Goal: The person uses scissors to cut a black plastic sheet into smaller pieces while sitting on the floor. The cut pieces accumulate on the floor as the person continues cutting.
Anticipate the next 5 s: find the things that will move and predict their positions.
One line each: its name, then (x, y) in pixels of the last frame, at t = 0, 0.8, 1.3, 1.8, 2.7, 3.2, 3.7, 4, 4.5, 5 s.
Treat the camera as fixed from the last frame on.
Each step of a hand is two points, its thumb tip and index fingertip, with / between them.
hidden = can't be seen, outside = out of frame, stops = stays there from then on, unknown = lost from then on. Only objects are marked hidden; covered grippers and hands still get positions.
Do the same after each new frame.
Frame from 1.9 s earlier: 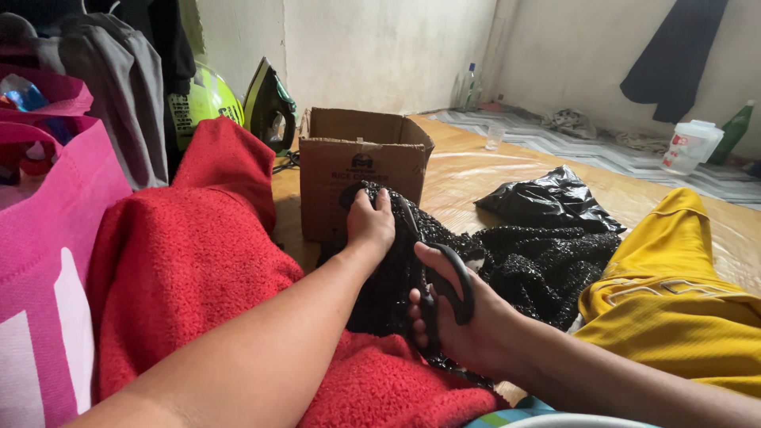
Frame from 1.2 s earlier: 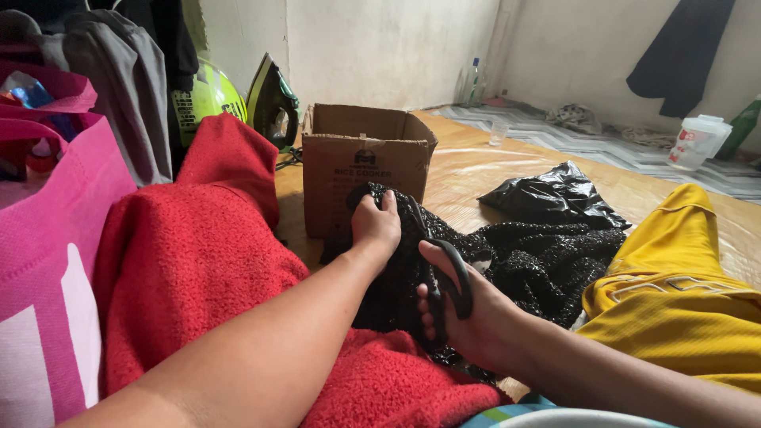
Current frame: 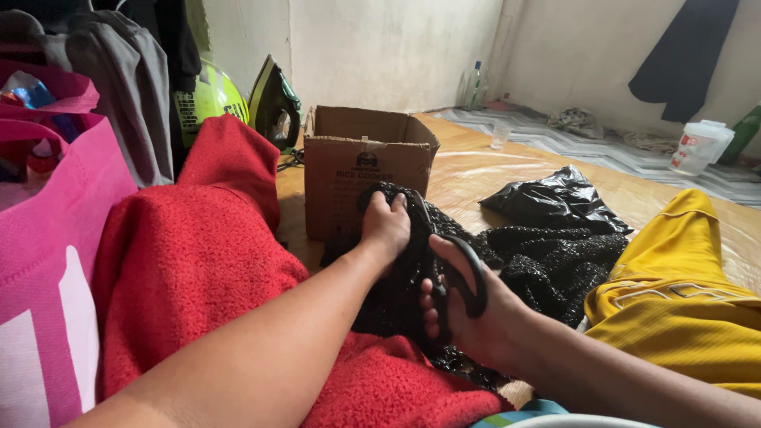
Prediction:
black-handled scissors: (435, 256) (438, 259) (441, 258) (436, 257) (440, 244) (446, 232) (448, 249) (437, 244) (436, 246) (437, 234)
left hand: (402, 193)/(392, 201) (409, 196)/(392, 181) (396, 183)/(380, 186) (396, 190)/(389, 190) (407, 188)/(388, 163) (420, 197)/(422, 178) (411, 173)/(416, 194) (399, 188)/(398, 193) (400, 190)/(380, 177) (401, 184)/(376, 170)
right hand: (437, 242)/(434, 284) (439, 245)/(437, 274) (430, 260)/(438, 294) (437, 244)/(436, 285) (445, 232)/(443, 272) (443, 232)/(444, 258) (434, 263)/(447, 286) (450, 240)/(441, 277) (435, 248)/(440, 268) (448, 223)/(434, 264)

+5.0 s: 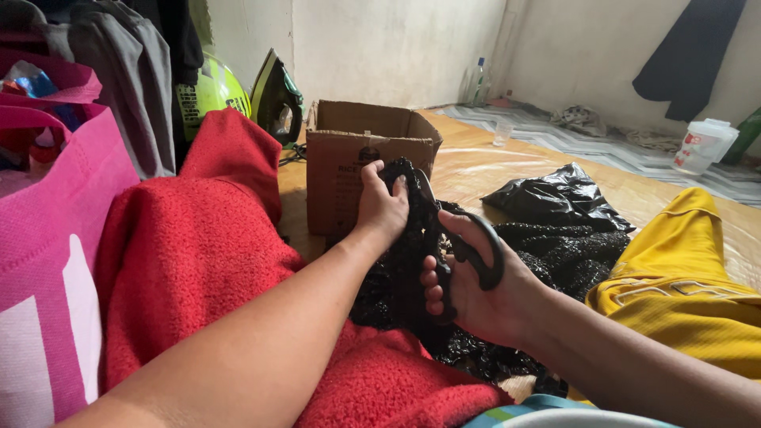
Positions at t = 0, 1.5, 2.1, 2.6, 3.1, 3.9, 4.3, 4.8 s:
black-handled scissors: (439, 226) (438, 225) (446, 218) (450, 207) (451, 212) (494, 200) (571, 169) (577, 165)
black plastic bubble wrap sheet: (407, 262) (407, 264) (407, 271) (406, 278) (405, 279) (435, 283) (466, 268) (467, 270)
left hand: (402, 177)/(378, 163) (410, 167)/(390, 157) (418, 168)/(418, 163) (409, 156)/(430, 171) (414, 171)/(428, 183) (421, 179)/(436, 189) (408, 195)/(377, 193) (455, 256)/(453, 247)
right hand: (450, 215)/(436, 256) (443, 222)/(442, 252) (449, 221)/(452, 242) (474, 198)/(452, 245) (471, 208)/(460, 241) (479, 233)/(485, 233) (540, 204)/(544, 208) (543, 168)/(541, 186)

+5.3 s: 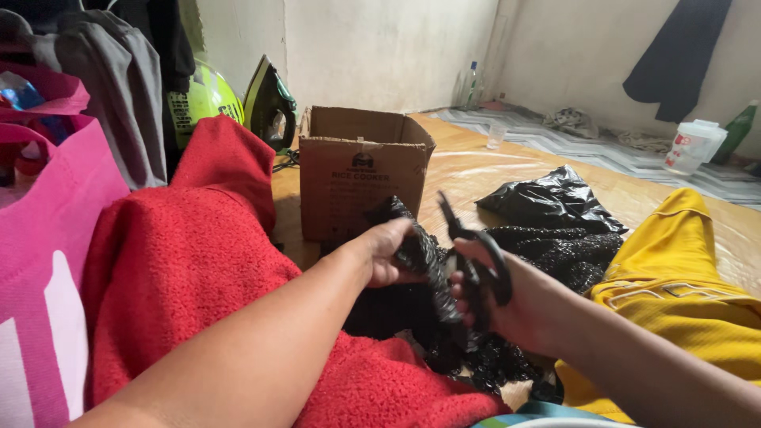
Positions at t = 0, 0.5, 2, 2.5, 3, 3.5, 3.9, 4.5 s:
black-handled scissors: (465, 247) (446, 269) (448, 254) (448, 255) (450, 242) stops
black plastic bubble wrap sheet: (426, 279) (409, 274) (411, 278) (411, 275) (416, 272) (418, 273) (421, 275) (422, 266)
left hand: (418, 238)/(428, 243) (389, 219)/(381, 201) (422, 208)/(410, 183) (420, 206)/(412, 186) (427, 205)/(420, 182) (437, 211)/(427, 183) (443, 220)/(432, 186) (417, 191)/(407, 181)
right hand: (464, 245)/(461, 277) (450, 249)/(444, 303) (456, 238)/(451, 281) (454, 244)/(450, 287) (465, 230)/(454, 276) (467, 229)/(457, 272) (466, 230)/(459, 259) (460, 239)/(455, 278)

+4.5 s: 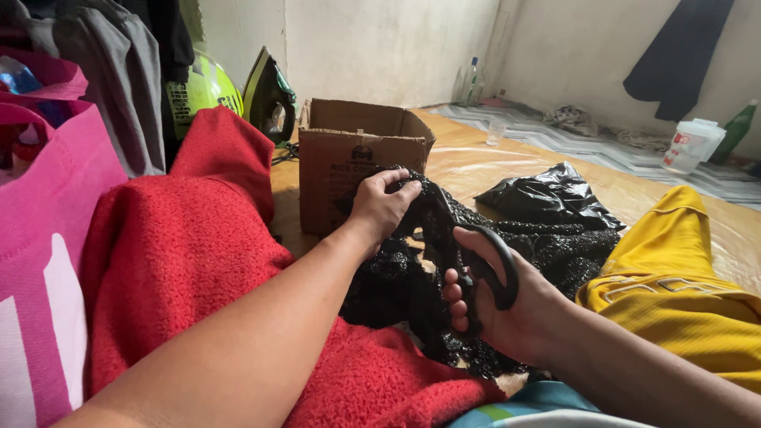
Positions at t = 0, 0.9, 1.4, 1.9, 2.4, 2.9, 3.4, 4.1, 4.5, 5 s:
black plastic bubble wrap sheet: (422, 262) (419, 263) (423, 260) (415, 254) (412, 261) (417, 258) (405, 254) (416, 251) (414, 252) (421, 248)
left hand: (418, 185)/(409, 175) (436, 201)/(421, 170) (426, 177)/(410, 173) (405, 181)/(380, 154) (408, 180)/(380, 146) (423, 182)/(384, 145) (404, 171)/(377, 145) (416, 195)/(375, 152) (426, 197)/(388, 156) (423, 194)/(394, 157)
right hand: (461, 234)/(456, 273) (465, 226)/(456, 264) (464, 239)/(464, 260) (462, 234)/(447, 282) (448, 242)/(444, 282) (453, 240)/(451, 275) (457, 240)/(452, 289) (468, 238)/(453, 279) (465, 246)/(453, 283) (472, 233)/(456, 271)

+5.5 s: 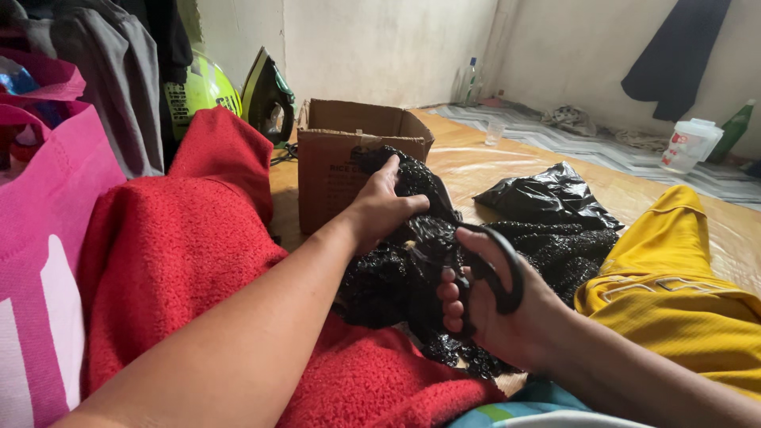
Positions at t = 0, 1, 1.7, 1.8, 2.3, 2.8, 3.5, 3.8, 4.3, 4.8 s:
left hand: (429, 202)/(393, 157) (419, 176)/(404, 149) (420, 183)/(411, 147) (423, 184)/(414, 149) (428, 190)/(410, 150) (433, 196)/(414, 149) (417, 170)/(381, 133) (415, 180)/(369, 142) (422, 180)/(372, 141) (432, 182)/(420, 155)
right hand: (464, 233)/(454, 277) (452, 252)/(455, 284) (459, 236)/(451, 277) (466, 231)/(454, 272) (468, 226)/(456, 268) (459, 230)/(453, 271) (456, 236)/(450, 278) (460, 228)/(444, 274) (464, 222)/(447, 266) (469, 222)/(456, 264)

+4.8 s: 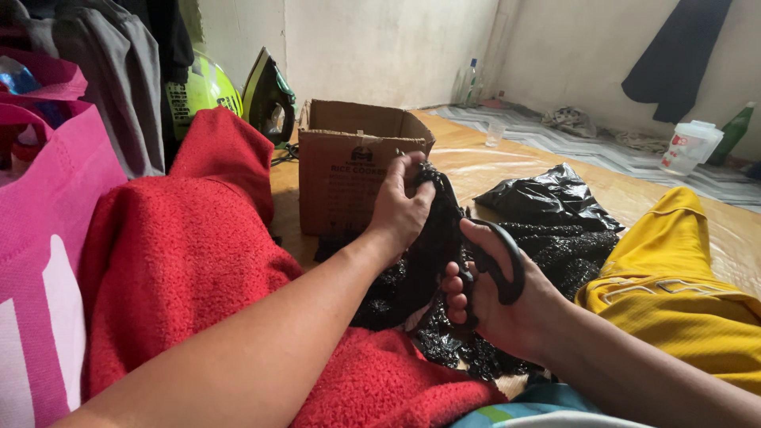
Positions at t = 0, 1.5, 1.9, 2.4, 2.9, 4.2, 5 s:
black-handled scissors: (465, 244) (470, 222) (468, 218) (473, 214) (467, 222) (474, 210) (459, 212)
left hand: (434, 184)/(422, 157) (442, 189)/(424, 150) (448, 194)/(433, 151) (450, 190)/(441, 156) (441, 181)/(429, 152) (457, 196)/(455, 159) (422, 143)/(441, 166)
right hand: (470, 224)/(458, 266) (479, 219)/(465, 264) (476, 221)/(469, 262) (478, 221)/(476, 256) (474, 220)/(461, 264) (475, 218)/(473, 253) (485, 205)/(465, 260)

